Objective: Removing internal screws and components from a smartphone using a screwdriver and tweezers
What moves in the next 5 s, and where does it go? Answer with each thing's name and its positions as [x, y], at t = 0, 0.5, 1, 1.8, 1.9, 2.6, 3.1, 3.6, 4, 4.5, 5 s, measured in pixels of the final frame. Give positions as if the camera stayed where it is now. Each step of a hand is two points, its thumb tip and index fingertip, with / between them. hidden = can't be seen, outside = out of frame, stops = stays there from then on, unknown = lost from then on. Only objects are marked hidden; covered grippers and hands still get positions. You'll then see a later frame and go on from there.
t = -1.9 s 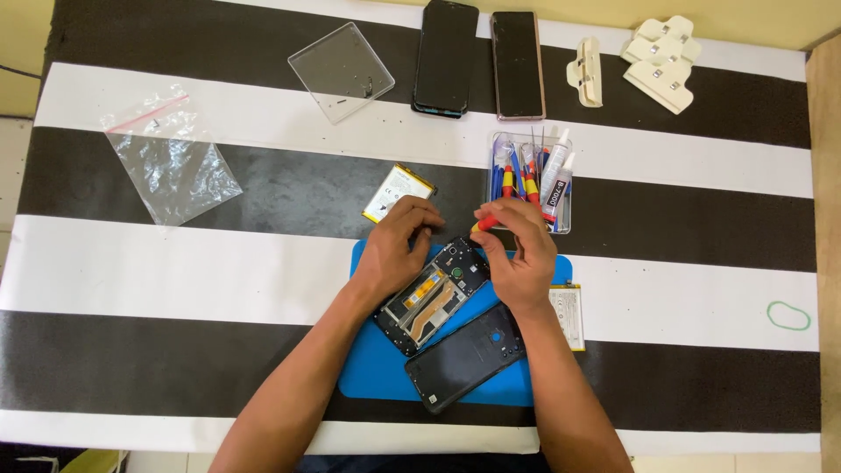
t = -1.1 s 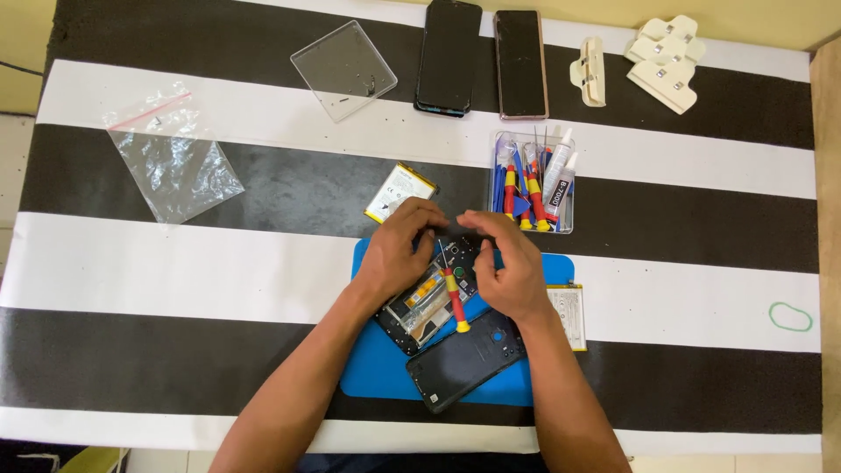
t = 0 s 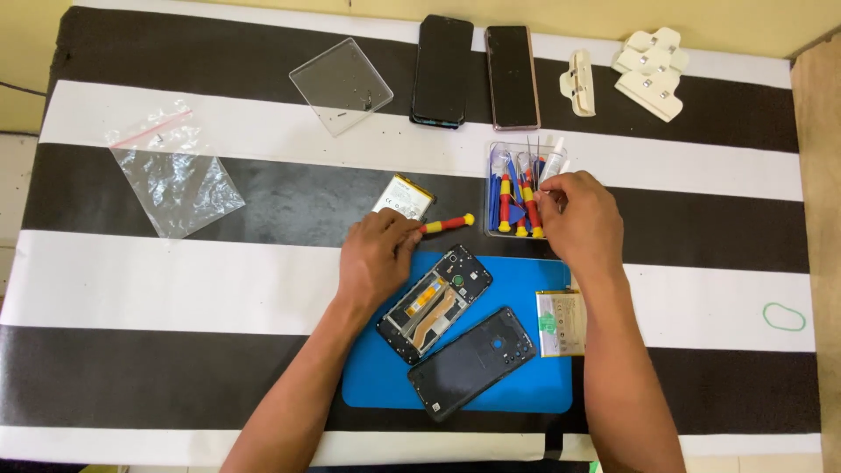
metal tweezers: hidden [534, 158] [513, 286] [528, 264] [521, 256] [497, 241] [496, 243] [490, 243] [498, 238] stops
left hand: [420, 232]/[420, 227] [423, 241]/[432, 233] [480, 291]/[493, 250] [445, 260]/[448, 244] [447, 260]/[447, 248] stops
right hand: [538, 196]/[543, 190] [537, 181]/[540, 184] [519, 292]/[521, 292] [508, 261]/[507, 251] [500, 253]/[499, 245] [488, 236]/[482, 234] [487, 239]/[480, 236] [484, 236]/[477, 239] [488, 231]/[483, 236] [491, 236]/[499, 232] [490, 237]/[500, 234]

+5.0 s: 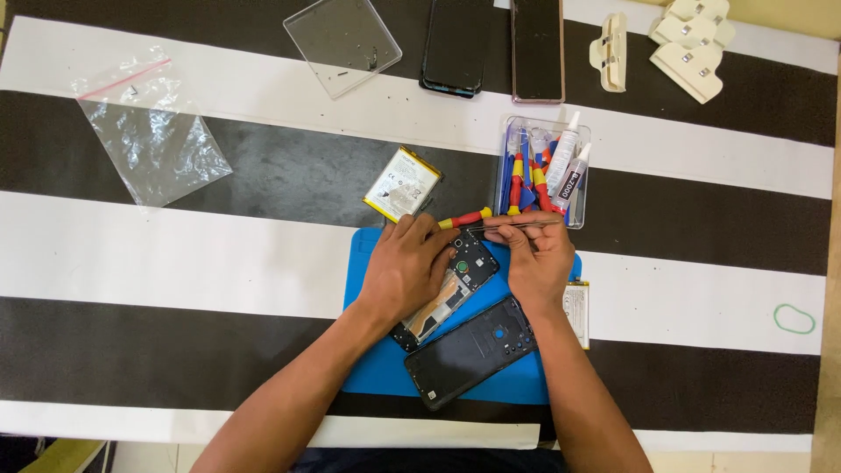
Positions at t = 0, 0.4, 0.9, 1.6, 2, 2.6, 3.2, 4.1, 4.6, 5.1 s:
metal tweezers: [515, 225] [517, 223] [520, 221] [519, 221] [517, 223] [520, 225] [520, 225] [528, 240] [550, 282] [534, 353]
opened smartphone body: [443, 289] [443, 288] [444, 290] [443, 290] [443, 290] [443, 291] [444, 291] [435, 295] [424, 303] [408, 300]
left hand: [451, 248]/[454, 236] [451, 248]/[453, 236] [451, 248]/[453, 236] [451, 249]/[454, 235] [451, 247]/[453, 235] [452, 248]/[455, 235] [454, 251]/[455, 235] [452, 257]/[462, 247] [446, 278]/[463, 268] [429, 272]/[446, 268]
right hand: [501, 223]/[512, 220] [504, 221]/[514, 218] [508, 220]/[517, 214] [512, 219]/[522, 210] [507, 220]/[518, 212] [509, 219]/[517, 214] [512, 217]/[523, 213] [522, 228]/[532, 226] [540, 272]/[552, 265] [521, 349]/[527, 331]

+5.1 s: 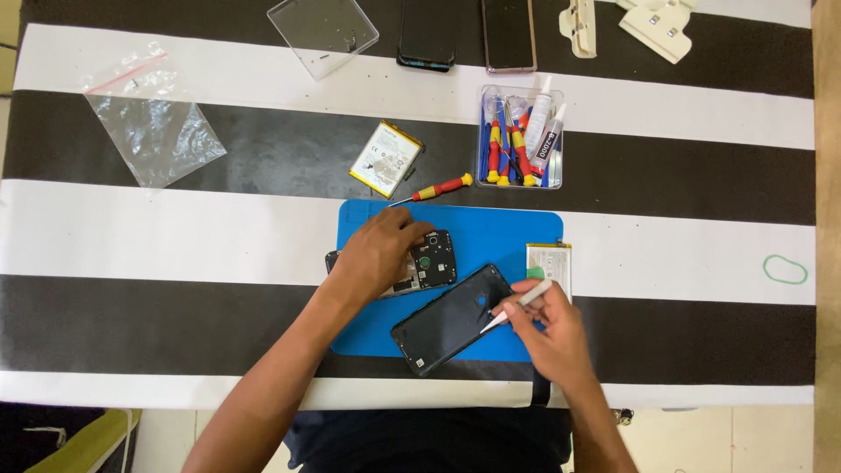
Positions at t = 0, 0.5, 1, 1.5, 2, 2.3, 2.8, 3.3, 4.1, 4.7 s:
red and yellow screwdriver: [436, 191] [436, 191] [436, 191] [436, 191] [451, 184] [468, 206] [501, 234] [475, 229] [482, 230] [481, 235]
metal tweezers: [518, 305] [516, 339] [538, 296] [624, 256] [613, 265] [613, 267] stops
opened smartphone body: [398, 267] [395, 266] [396, 266] [399, 281] stops
black phone back cover: [453, 319] [465, 317] [496, 308] [495, 301] stops
left hand: [414, 235]/[431, 232] [432, 355]/[431, 327] [420, 303]/[399, 244] [409, 290]/[409, 254] [435, 184]/[434, 180] [448, 209]/[456, 203] [468, 265]/[481, 254] [465, 250]/[470, 236] [449, 240]/[460, 232] [448, 242]/[460, 236]
right hand: [508, 307]/[514, 290] [492, 332]/[501, 332] [525, 289]/[536, 291] [606, 262]/[620, 248] [608, 266]/[614, 252] [564, 261]/[580, 241] [502, 221]/[515, 200] [484, 215]/[491, 199] [478, 239]/[502, 208] [473, 240]/[496, 214]

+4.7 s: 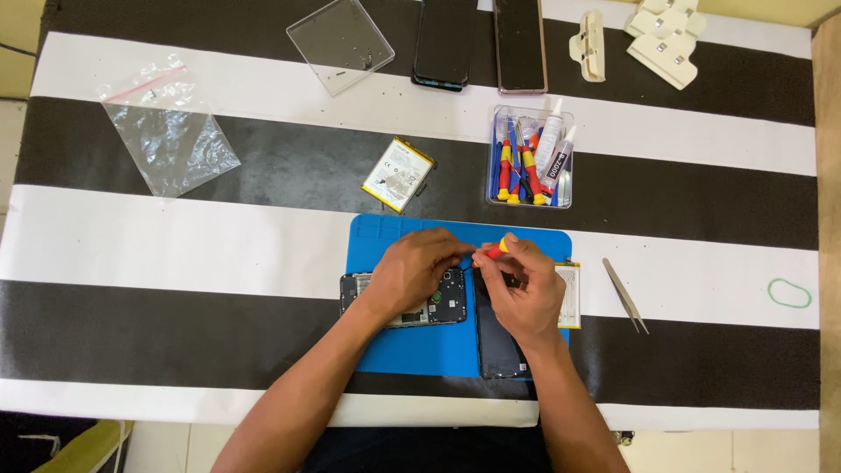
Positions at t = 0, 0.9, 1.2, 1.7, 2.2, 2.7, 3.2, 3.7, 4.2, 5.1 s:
red and yellow screwdriver: [491, 252] [480, 259] [483, 259] [485, 255] [473, 252] [464, 248] stops
metal tweezers: [624, 294] [624, 294] [624, 294] [624, 294] [633, 301] [641, 306] [608, 309] [589, 294] [500, 275] [486, 270]
left hand: [458, 258]/[469, 253] [468, 273]/[464, 266] [467, 253]/[481, 249] [483, 265]/[489, 253] [484, 277]/[483, 257] [477, 271]/[478, 253] [477, 267]/[475, 251] stops
right hand: [483, 257]/[508, 232] [470, 260]/[488, 245] [480, 261]/[483, 251] [473, 261]/[483, 245] [611, 264]/[627, 247] [640, 299]/[658, 304] [625, 339]/[617, 312] [597, 311]/[594, 288] [508, 283]/[508, 265] [506, 263]/[489, 269]

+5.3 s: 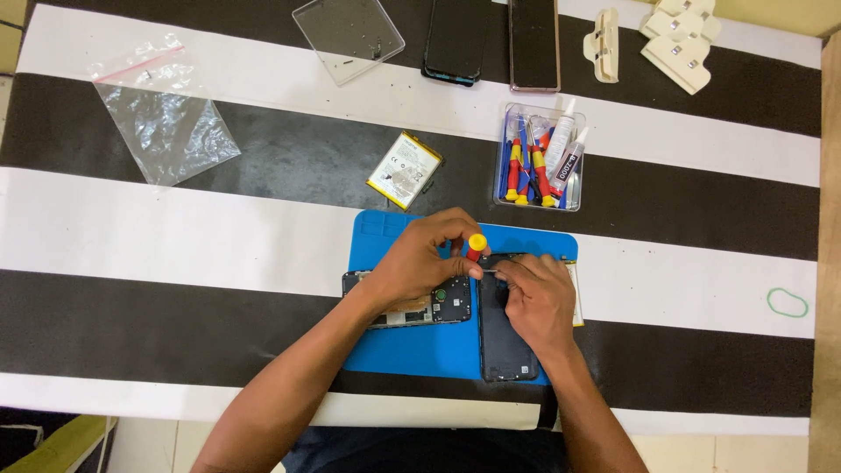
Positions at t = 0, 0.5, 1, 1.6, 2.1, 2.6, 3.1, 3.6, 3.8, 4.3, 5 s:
red and yellow screwdriver: [476, 247] [475, 247] [470, 245] [464, 243] [462, 243] [462, 246] [458, 245] [443, 237] [437, 233] [436, 230] [399, 203]
metal tweezers: [493, 272] [492, 271] [491, 270] [490, 268] [490, 269] [490, 270] [490, 270] [490, 269] [491, 270] [533, 257] [531, 215]
left hand: [487, 273]/[485, 250] [486, 271]/[486, 248] [483, 269]/[481, 249] [481, 269]/[475, 248] [480, 267]/[470, 251] [480, 266]/[471, 250] [477, 263]/[469, 251] [467, 252]/[461, 243] [460, 247]/[455, 243] [462, 242]/[454, 238] [422, 206]/[424, 208]
right hand: [511, 264]/[495, 270] [510, 264]/[494, 270] [502, 265]/[494, 269] [504, 263]/[495, 270] [504, 264]/[497, 272] [508, 264]/[496, 274] [505, 264]/[496, 277] [507, 263]/[497, 276] [508, 264]/[497, 276] [550, 255]/[540, 266] [549, 212]/[540, 225]

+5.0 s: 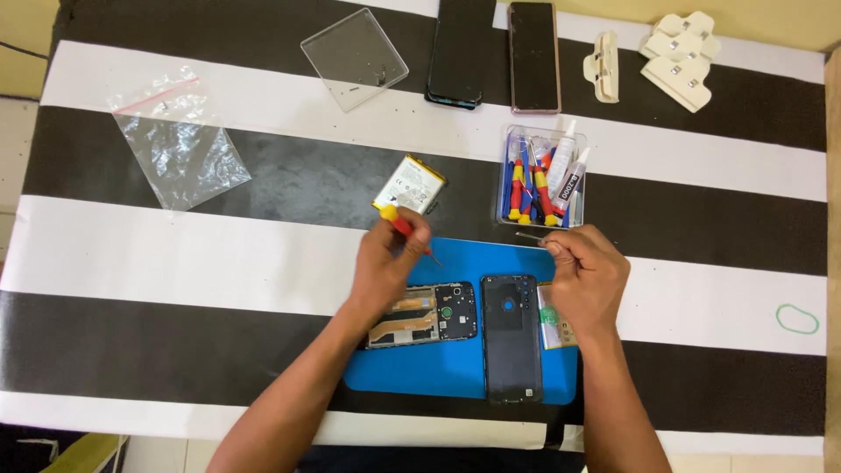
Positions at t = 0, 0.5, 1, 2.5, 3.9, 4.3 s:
red and yellow screwdriver: [403, 227] [365, 119] [367, 142] [425, 273] hidden hidden
metal tweezers: [534, 238] [531, 251] [536, 252] [528, 249] [592, 308] [582, 304]
clear square plastic lid: [353, 59] [355, 58] [373, 95] [443, 227] [454, 235] [454, 235]
left hand: [426, 230]/[428, 231] [377, 118]/[370, 115] [368, 144]/[364, 139] [413, 269]/[426, 256] unknown
right hand: [552, 233]/[543, 246] [548, 250]/[538, 260] [552, 249]/[544, 257] [546, 244]/[537, 255] [596, 309]/[589, 304] [578, 310]/[578, 298]

